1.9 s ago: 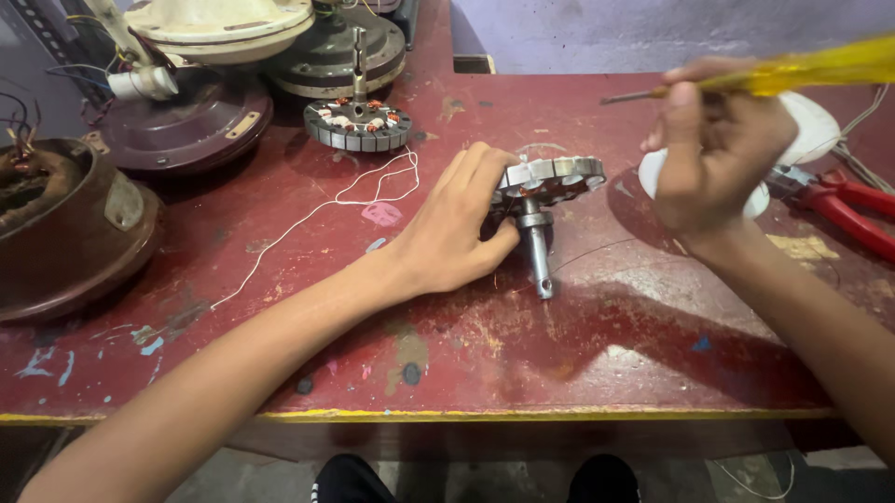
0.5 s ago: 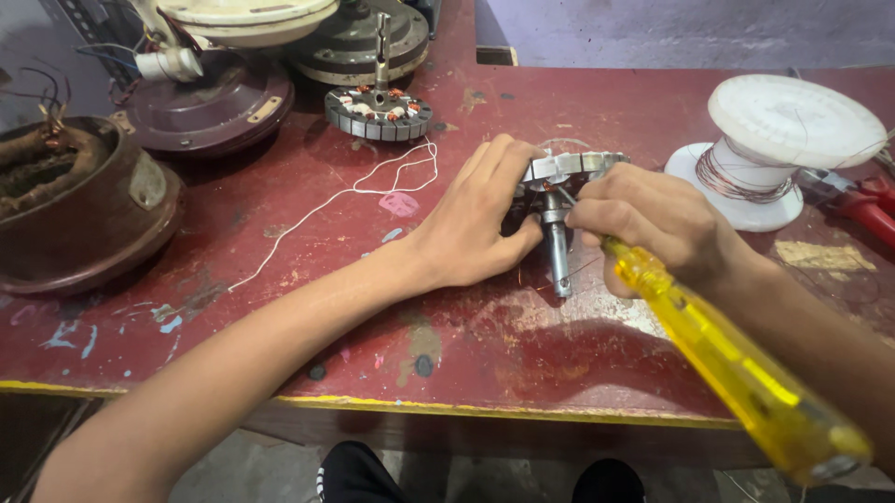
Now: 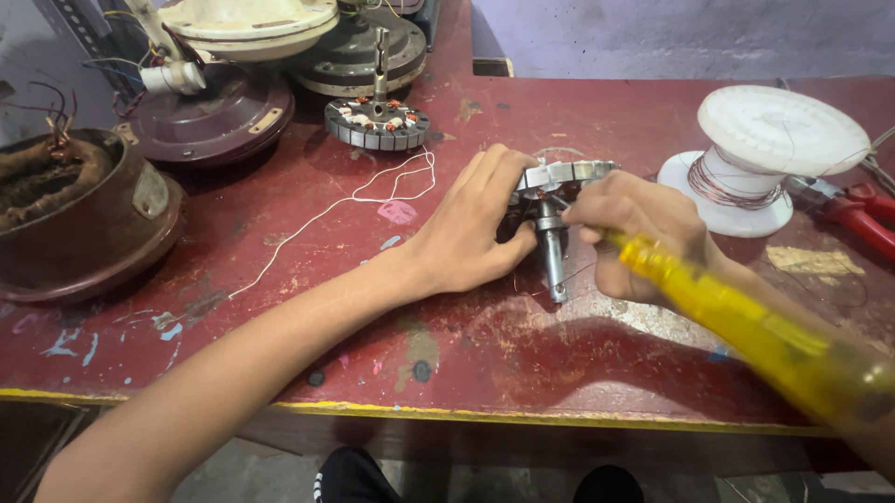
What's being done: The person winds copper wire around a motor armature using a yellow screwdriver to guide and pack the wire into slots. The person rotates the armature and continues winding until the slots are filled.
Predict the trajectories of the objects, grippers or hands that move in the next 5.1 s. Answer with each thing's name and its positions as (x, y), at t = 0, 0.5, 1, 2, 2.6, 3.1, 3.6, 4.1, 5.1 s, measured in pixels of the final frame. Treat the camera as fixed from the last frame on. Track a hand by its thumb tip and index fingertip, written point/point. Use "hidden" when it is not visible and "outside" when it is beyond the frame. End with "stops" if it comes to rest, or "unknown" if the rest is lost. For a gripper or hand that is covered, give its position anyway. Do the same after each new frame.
yellow screwdriver: (685, 286) (721, 177) (714, 194) (788, 243) (773, 196) (746, 276) (734, 286) (659, 314) (774, 145)
right hand: (592, 218)/(576, 212) (602, 182)/(592, 186) (588, 195)/(581, 191) (689, 220)/(681, 188) (657, 204)/(658, 181) (632, 216)/(646, 206) (632, 216)/(636, 216) (588, 274)/(636, 239) (696, 162)/(676, 168)

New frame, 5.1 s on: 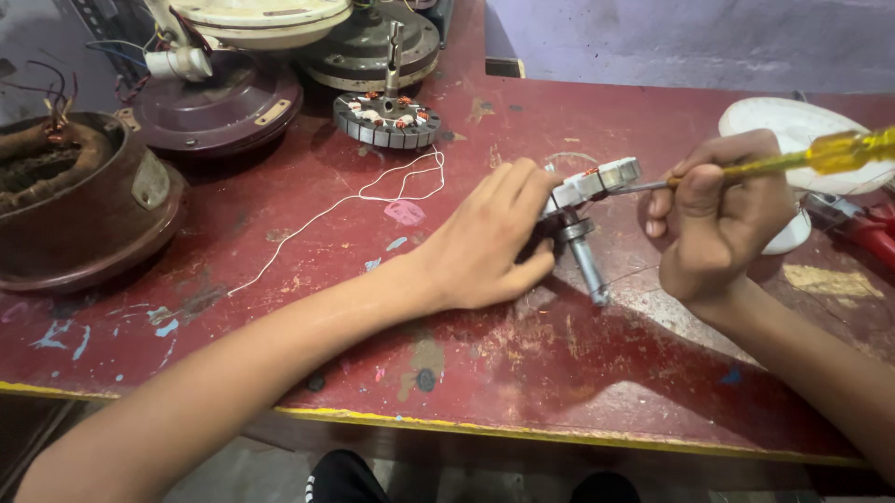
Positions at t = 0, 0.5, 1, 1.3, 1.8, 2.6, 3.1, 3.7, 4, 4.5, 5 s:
yellow screwdriver: hidden (584, 340) hidden hidden hidden (621, 151) (603, 171) (607, 183) stops
thin copper wire strand: (629, 275) hidden hidden hidden hidden hidden (609, 219) (619, 205) (619, 193) (549, 314) (569, 284)
left hand: (544, 248)/(556, 184) (565, 224)/(566, 183) (560, 226)/(567, 182) (575, 233)/(565, 165) (569, 231)/(542, 199) (563, 230)/(551, 196) (553, 232)/(551, 189) (550, 234)/(535, 204) (532, 244)/(542, 194) (557, 239)/(560, 185) (542, 229)/(545, 167)
right hand: (715, 174)/(691, 179) (575, 265)/(616, 261) (675, 224)/(664, 203) (653, 231)/(651, 214) (765, 172)/(731, 168) (618, 187)/(628, 202) (603, 205)/(619, 216) (617, 190)/(639, 190) (635, 170)/(648, 202) (525, 329)/(548, 295) (584, 268)/(586, 286)

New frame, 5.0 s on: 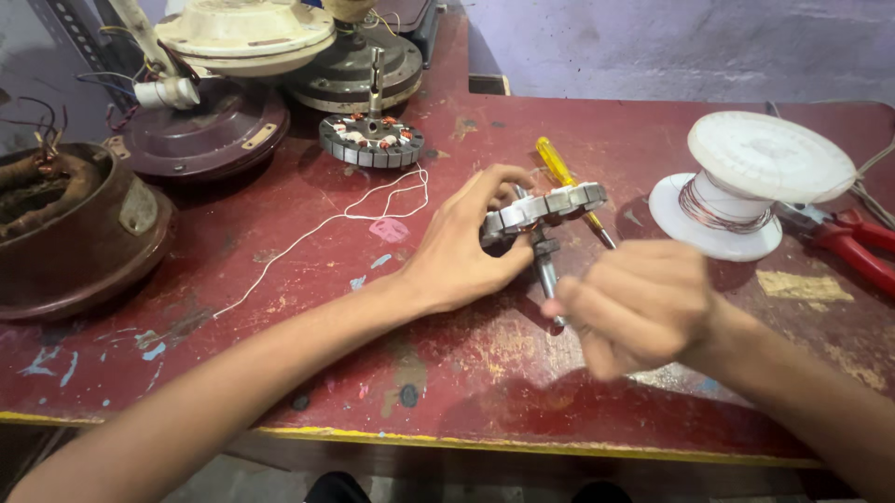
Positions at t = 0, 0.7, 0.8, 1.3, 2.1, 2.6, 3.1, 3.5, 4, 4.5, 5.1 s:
thin copper wire strand: (554, 295) (550, 187) (544, 188) (530, 188) (522, 168) (524, 166) (528, 162) (535, 157) (559, 211) (565, 237) (547, 229)
left hand: (525, 241)/(526, 181) (533, 237)/(535, 186) (533, 237)/(530, 183) (529, 239)/(520, 195) (551, 242)/(530, 198) (555, 235)/(531, 207) (563, 233)/(545, 187) (554, 231)/(532, 151) (536, 234)/(545, 189) (521, 236)/(544, 184) (526, 232)/(544, 187)
right hand: (566, 279)/(569, 296) (570, 187)/(567, 184) (547, 195)/(542, 187) (537, 191)/(545, 195) (519, 169)/(538, 158) (516, 165)/(561, 165) (518, 156)/(558, 162) (550, 105)/(556, 124) (562, 213)/(568, 206) (564, 230)/(587, 242) (540, 237)/(571, 257)

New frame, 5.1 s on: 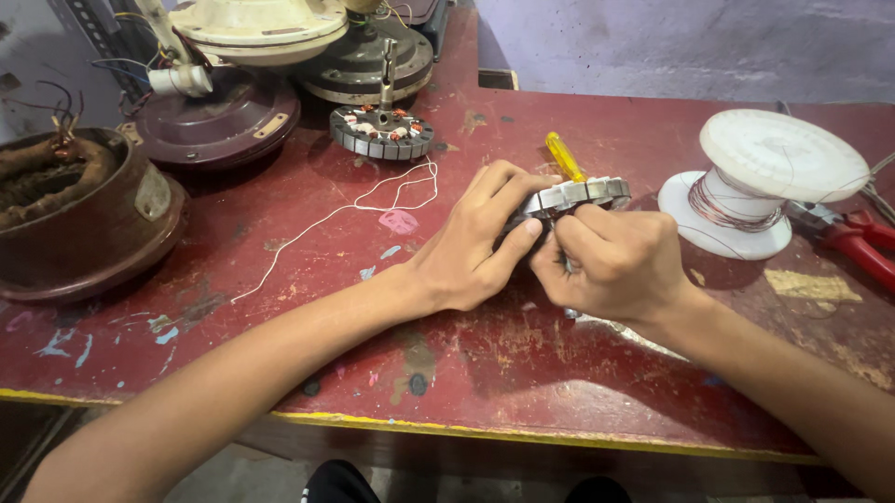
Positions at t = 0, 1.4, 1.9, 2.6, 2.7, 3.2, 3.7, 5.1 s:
thin copper wire strand: (555, 225) (541, 251) (538, 253) (534, 262) (533, 263) (522, 282) (523, 290) (543, 178)
left hand: (534, 227)/(554, 182) (541, 217)/(557, 182) (542, 217)/(557, 184) (544, 225)/(554, 183) (544, 226)/(554, 184) (541, 232)/(545, 186) (532, 235)/(545, 186) (531, 250)/(529, 195)
right hand: (548, 232)/(579, 253) (536, 264)/(560, 270) (531, 273)/(560, 281) (525, 284)/(554, 285) (523, 283)/(553, 285) (518, 297)/(551, 296) (520, 307)/(542, 300) (535, 231)/(550, 183)

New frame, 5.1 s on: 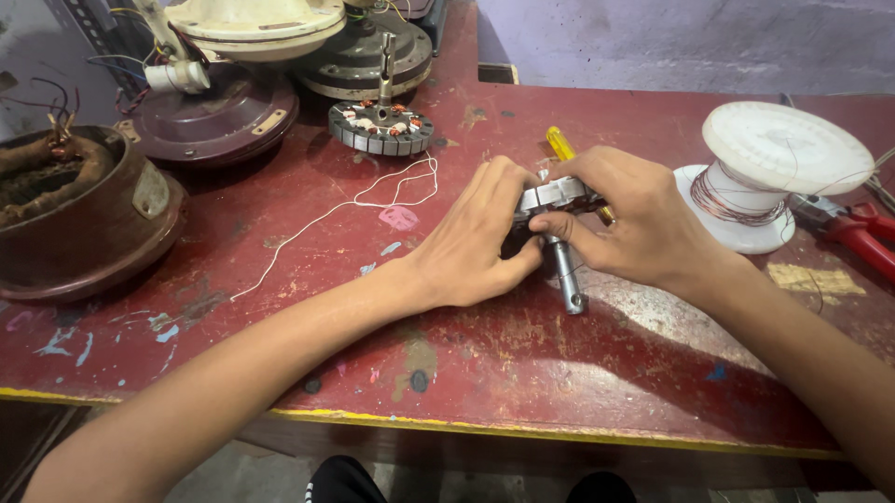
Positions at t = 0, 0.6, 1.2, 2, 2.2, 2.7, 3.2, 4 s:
yellow screwdriver: (583, 183) (583, 183) (583, 183) (583, 183) (583, 183) (585, 189) (709, 61) (763, 159)
thin copper wire strand: (544, 173) hidden hidden hidden hidden (603, 252) (603, 252) hidden
left hand: (532, 245)/(530, 190) (536, 244)/(527, 196) (534, 228)/(535, 175) (533, 235)/(540, 176) (532, 236)/(539, 177) (534, 236)/(539, 177) (533, 237)/(538, 180) (531, 241)/(535, 183)
right hand: (536, 226)/(551, 178) (534, 213)/(561, 180) (534, 215)/(566, 180) (554, 211)/(564, 193) (606, 118)/(609, 154) (609, 214)/(630, 213) (686, 86)/(681, 95) (612, 188)/(618, 185)

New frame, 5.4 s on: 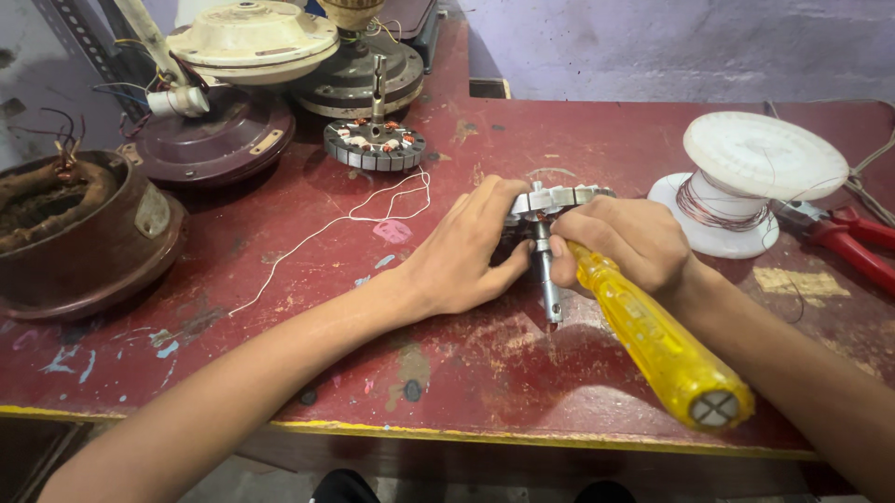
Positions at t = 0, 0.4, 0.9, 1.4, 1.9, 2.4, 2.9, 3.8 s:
yellow screwdriver: (622, 298) (679, 208) (701, 188) (684, 204) (602, 274) (578, 237) (615, 214) (678, 207)
right hand: (556, 234)/(563, 230) (571, 209)/(576, 212) (595, 202)/(587, 210) (581, 203)/(575, 206) (564, 235)/(572, 236) (561, 236)/(568, 223) (560, 217)/(570, 219) (564, 203)/(570, 207)

